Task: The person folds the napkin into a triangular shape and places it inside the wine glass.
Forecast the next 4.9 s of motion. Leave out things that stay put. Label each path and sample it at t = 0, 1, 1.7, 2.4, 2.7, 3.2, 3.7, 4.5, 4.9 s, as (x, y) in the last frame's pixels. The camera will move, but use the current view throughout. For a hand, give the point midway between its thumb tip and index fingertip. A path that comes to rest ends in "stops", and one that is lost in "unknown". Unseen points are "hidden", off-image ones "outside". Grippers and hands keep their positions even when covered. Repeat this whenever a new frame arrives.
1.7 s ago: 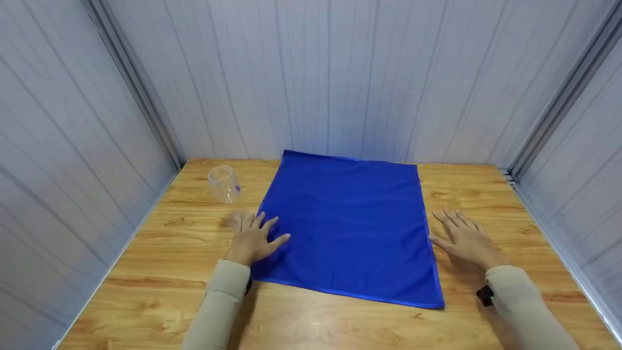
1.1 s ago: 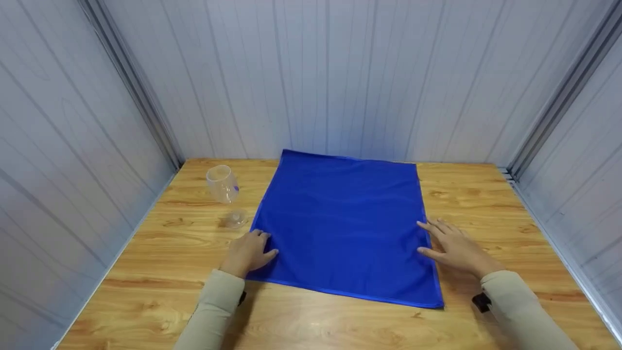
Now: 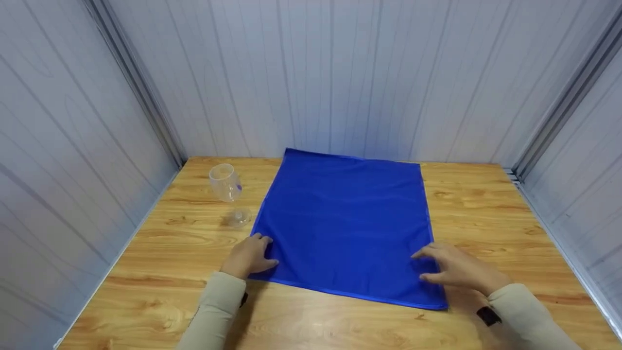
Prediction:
right hand: (413, 267) (422, 300) (423, 289) (426, 290) (429, 288) (433, 298) (421, 274) (377, 232) (367, 224)

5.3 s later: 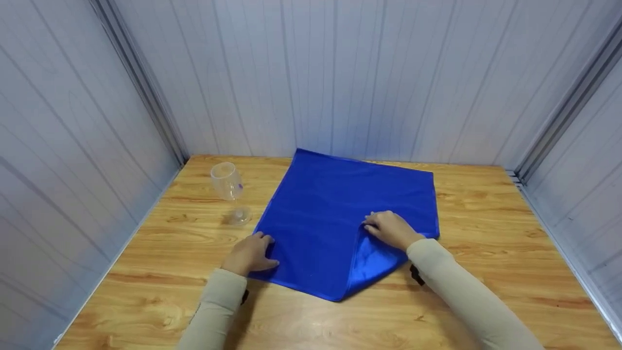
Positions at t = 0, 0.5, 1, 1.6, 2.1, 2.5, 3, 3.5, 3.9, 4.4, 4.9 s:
blue cloth napkin: (356, 224) (356, 224) (360, 225) (366, 227) (369, 228) (373, 231) stops
left hand: (270, 252) (272, 251) (276, 248) (281, 242) (284, 239) (288, 236) (291, 233) (293, 230) stops
right hand: (360, 224) (361, 226) (367, 228) (372, 231) (375, 233) (379, 237) (380, 241) (381, 244) (383, 248) (386, 251) (375, 228)

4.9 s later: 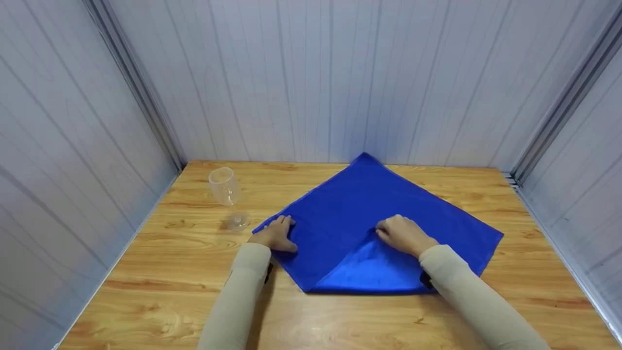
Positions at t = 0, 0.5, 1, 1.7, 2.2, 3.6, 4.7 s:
blue cloth napkin: (374, 234) (374, 232) (374, 230) (373, 228) (374, 229) (376, 245) (376, 249)
left hand: (293, 232) (293, 232) (293, 232) (292, 232) (293, 233) (289, 248) (272, 249)
right hand: (373, 231) (371, 217) (371, 208) (372, 207) (373, 212) (377, 228) (378, 232)

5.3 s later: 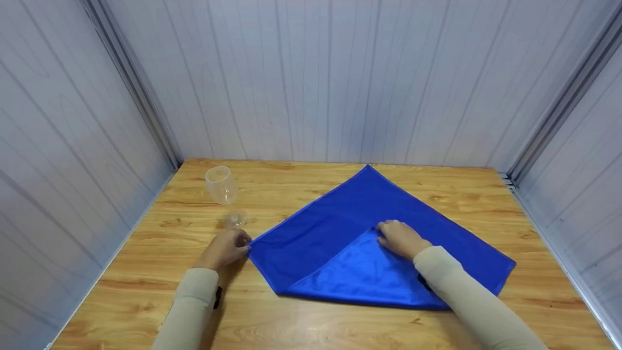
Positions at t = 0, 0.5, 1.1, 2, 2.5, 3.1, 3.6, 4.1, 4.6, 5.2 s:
blue cloth napkin: (373, 250) (373, 249) (373, 249) (373, 244) (373, 237) (374, 236) (372, 237) (375, 244) (375, 254) (376, 256)
left hand: (246, 244) (245, 245) (245, 245) (245, 245) (245, 245) (245, 245) (244, 245) (243, 250) (240, 258) (238, 261)
right hand: (374, 232) (375, 232) (380, 236) (382, 218) (385, 198) (387, 204) (387, 210) (390, 218) (391, 226) (390, 225)

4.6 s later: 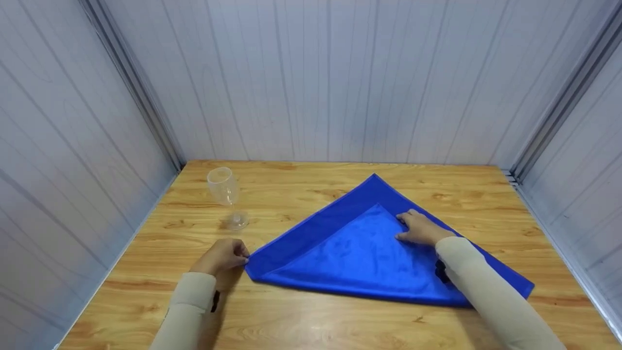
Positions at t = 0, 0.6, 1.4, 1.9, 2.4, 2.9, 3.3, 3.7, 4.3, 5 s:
right hand: (393, 225) (393, 224) (397, 191) (398, 209) (401, 210) (404, 202) (404, 205) (404, 211) (403, 212) (405, 200)

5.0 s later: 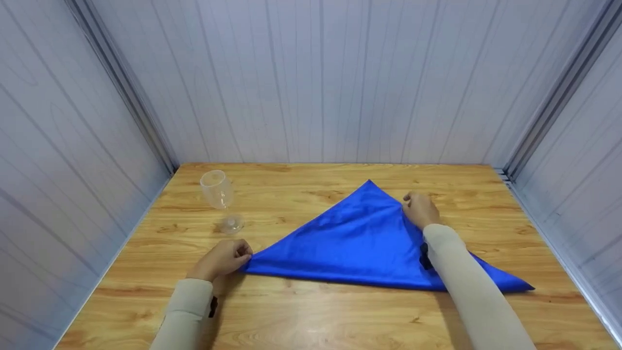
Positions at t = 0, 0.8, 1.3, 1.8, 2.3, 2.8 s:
left hand: (248, 255) (249, 259) (255, 258) (266, 256) (295, 259) (333, 270)
right hand: (401, 200) (408, 213) (410, 213) (411, 214) (412, 218) (409, 224)

